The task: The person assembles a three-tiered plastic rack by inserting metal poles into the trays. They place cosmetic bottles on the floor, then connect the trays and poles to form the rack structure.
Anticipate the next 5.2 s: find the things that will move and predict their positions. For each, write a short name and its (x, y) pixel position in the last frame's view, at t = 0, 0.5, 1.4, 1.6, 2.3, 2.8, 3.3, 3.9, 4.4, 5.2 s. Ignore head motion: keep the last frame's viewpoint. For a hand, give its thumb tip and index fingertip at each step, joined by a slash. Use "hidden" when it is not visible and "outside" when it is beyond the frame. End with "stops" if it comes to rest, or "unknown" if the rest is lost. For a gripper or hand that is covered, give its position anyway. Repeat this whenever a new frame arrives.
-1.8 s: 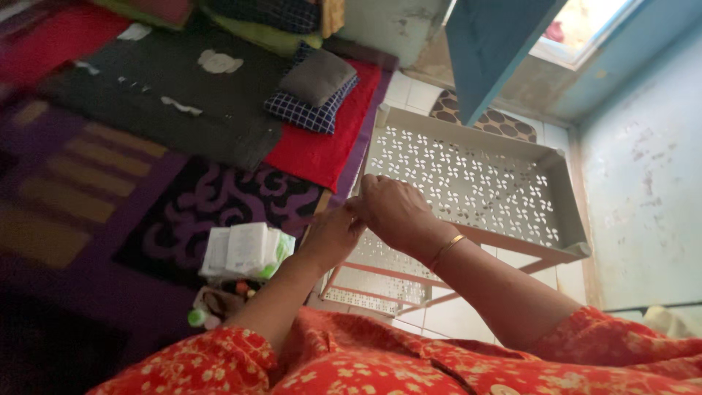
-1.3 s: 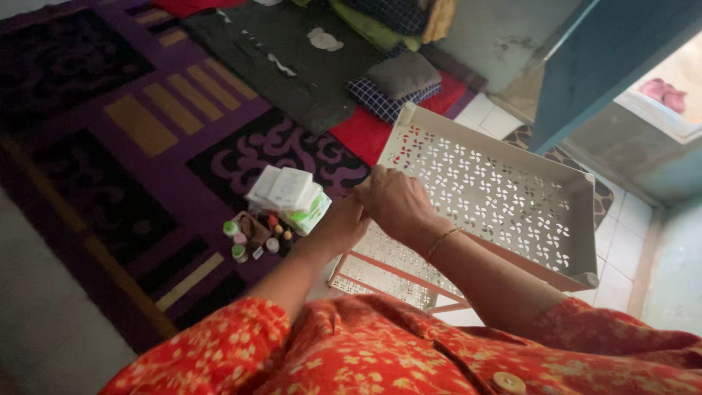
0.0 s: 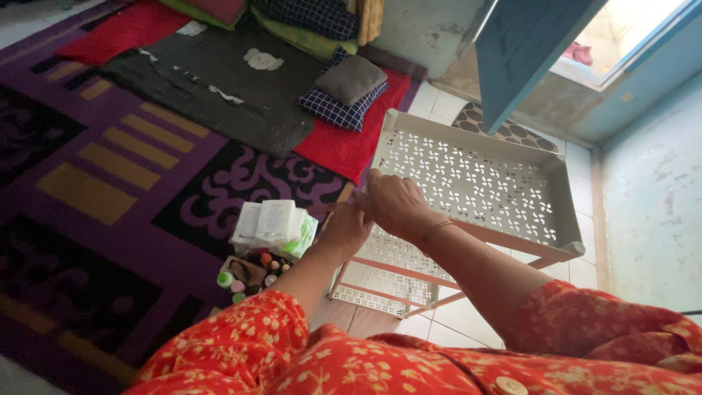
white perforated plastic tray: (472, 183) (462, 173) (452, 168) (448, 170) (451, 168) (453, 163) (434, 163) (442, 163) (459, 158) (439, 165)
tiered plastic rack frame: (395, 267) (395, 267) (391, 247) (383, 246) (388, 248) (387, 243) (379, 245) (383, 249) (391, 240) hidden
grey rack pole: hidden (339, 266) (357, 230) (357, 230) (357, 230) (357, 230) (357, 230) (357, 230) (357, 230) hidden
left hand: (375, 214)/(368, 211) (372, 215)/(371, 213) (479, 266)/(461, 251) (551, 271)/(543, 247) (561, 252)/(555, 246) (555, 248)/(551, 251) (546, 243)/(542, 244) (553, 238)/(550, 238) (559, 272)/(562, 254) (562, 241)/(570, 232)
right hand: (354, 192)/(375, 189) (357, 196)/(380, 185) (544, 211)/(556, 221) (550, 217)/(544, 223) (574, 219)/(570, 222) (571, 214)/(578, 211) (565, 215)/(556, 205) (566, 217)/(559, 211) (563, 233)/(552, 221) (535, 240)/(531, 234)

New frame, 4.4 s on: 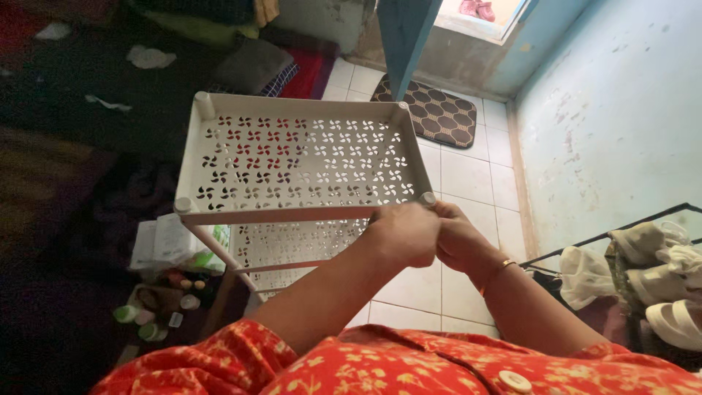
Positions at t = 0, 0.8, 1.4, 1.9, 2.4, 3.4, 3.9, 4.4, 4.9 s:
white perforated plastic tray: (302, 159) (298, 167) (302, 170) (298, 173) (295, 168) (290, 207) (301, 208) (307, 213) (308, 212)
tiered plastic rack frame: (296, 247) hidden hidden hidden (341, 271) (314, 287) (315, 291) hidden hidden
left hand: (412, 261)/(420, 240) (425, 225)/(434, 214) (420, 233)/(435, 211) (418, 232)/(432, 212) (416, 237)/(421, 229) (391, 161)/(373, 154) (399, 156)/(396, 149) (403, 157)/(393, 156) (415, 156)/(407, 141)
right hand: (413, 220)/(405, 209) (412, 226)/(410, 220) (415, 229)/(412, 234) (410, 233)/(409, 232) (422, 226)/(416, 220) (375, 165)/(366, 169) (397, 166)/(385, 176) (393, 172)/(386, 184) (398, 179)/(392, 185)

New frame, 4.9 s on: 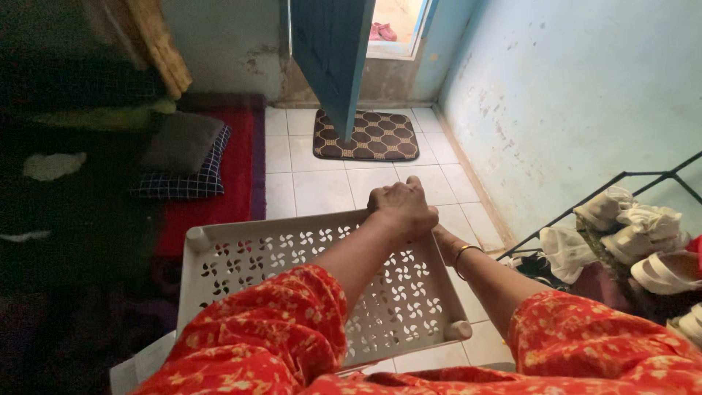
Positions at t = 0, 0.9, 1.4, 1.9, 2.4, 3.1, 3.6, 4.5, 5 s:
white perforated plastic tray: (327, 291) (341, 307) (317, 340) (327, 339) (341, 336) (364, 336) (370, 300) (312, 221) (303, 223)
tiered plastic rack frame: hidden outside outside outside outside (253, 377) (268, 352) (303, 308) (286, 300)
left hand: (429, 208)/(412, 192) (207, 255)/(221, 267) (232, 235)/(250, 240) (242, 245)/(252, 249) (283, 277)/(277, 275) (273, 272)/(271, 280) (249, 293)/(246, 297) (445, 311)/(476, 265) (463, 275)/(458, 266)
right hand: (407, 225)/(401, 232) (215, 237)/(229, 228) (199, 266)/(209, 260) (217, 275)/(225, 270) (213, 266)/(228, 262) (224, 271)/(244, 276) (308, 181)/(316, 178) (433, 292)/(416, 279) (424, 299)/(414, 282)

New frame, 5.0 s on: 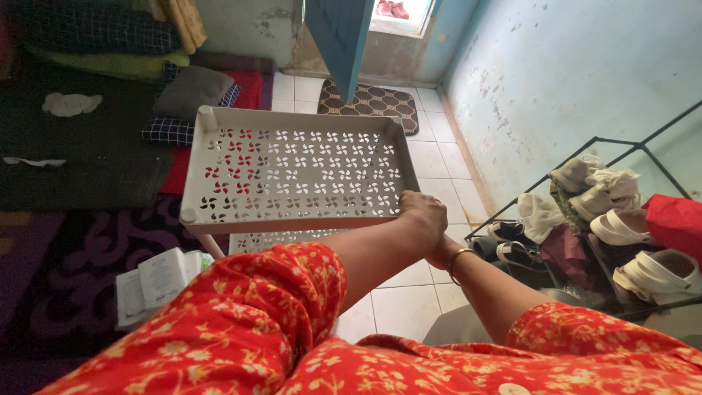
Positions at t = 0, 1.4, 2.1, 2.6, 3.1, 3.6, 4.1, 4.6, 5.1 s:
white perforated plastic tray: (299, 170) (303, 158) (304, 128) (25, 228) outside outside outside outside outside
tiered plastic rack frame: (280, 241) (348, 282) (295, 243) stops
left hand: (436, 220)/(433, 214) (436, 218)/(439, 213) (429, 219)/(426, 217) (250, 211)/(230, 186) outside outside outside (55, 378)/(61, 382) outside
right hand: (401, 241)/(394, 228) (397, 228)/(398, 238) (424, 155)/(419, 140) (243, 137)/(236, 107) (65, 276)/(48, 249) (70, 328)/(56, 309) (102, 324)/(108, 309) (119, 318)/(117, 298) (82, 333)/(81, 329)

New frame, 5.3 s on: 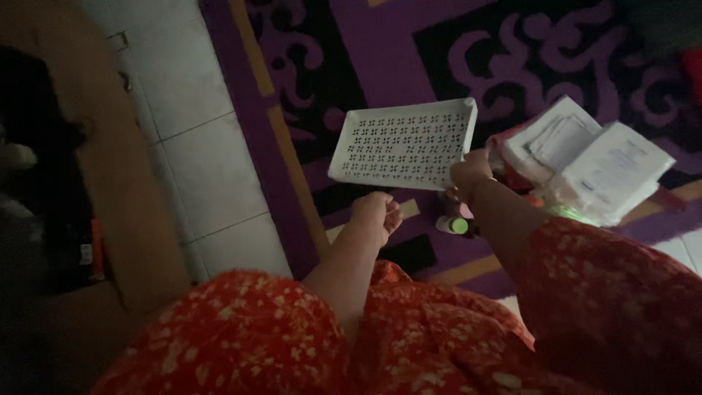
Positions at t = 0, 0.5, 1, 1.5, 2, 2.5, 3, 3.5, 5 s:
white perforated plastic tray: (403, 146) (385, 144) (377, 180) stops
left hand: (387, 197)/(389, 200) (392, 196)/(394, 200) (493, 203)/(495, 211) outside outside outside outside outside outside
right hand: (457, 193)/(462, 176) (464, 184)/(458, 181) (555, 282)/(553, 260) outside outside outside outside outside outside

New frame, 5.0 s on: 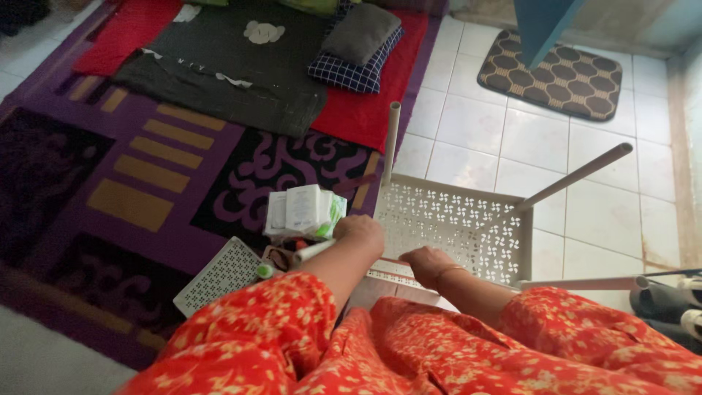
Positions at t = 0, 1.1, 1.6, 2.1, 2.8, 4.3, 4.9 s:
tiered plastic rack frame: (452, 233) (452, 233) (452, 233) (442, 229) (409, 222) (413, 218) (423, 213)
grey rack pole: (335, 242) (428, 220) (447, 240) (418, 226) stops
grey rack pole: (391, 145) (391, 145) (391, 145) (370, 152) (336, 133) (377, 192) (415, 206)
left hand: (360, 242)/(356, 238) (402, 216)/(394, 213) (370, 204)/(371, 208) (367, 174)/(372, 180) (357, 193)/(356, 198) (349, 187)/(344, 181) (361, 200)/(354, 184)
right hand: (413, 267)/(399, 264) (434, 211)/(429, 218) (464, 235)/(459, 237) (413, 185)/(414, 188) (350, 140)/(350, 144) (370, 201)/(380, 184) (414, 217)/(416, 218)

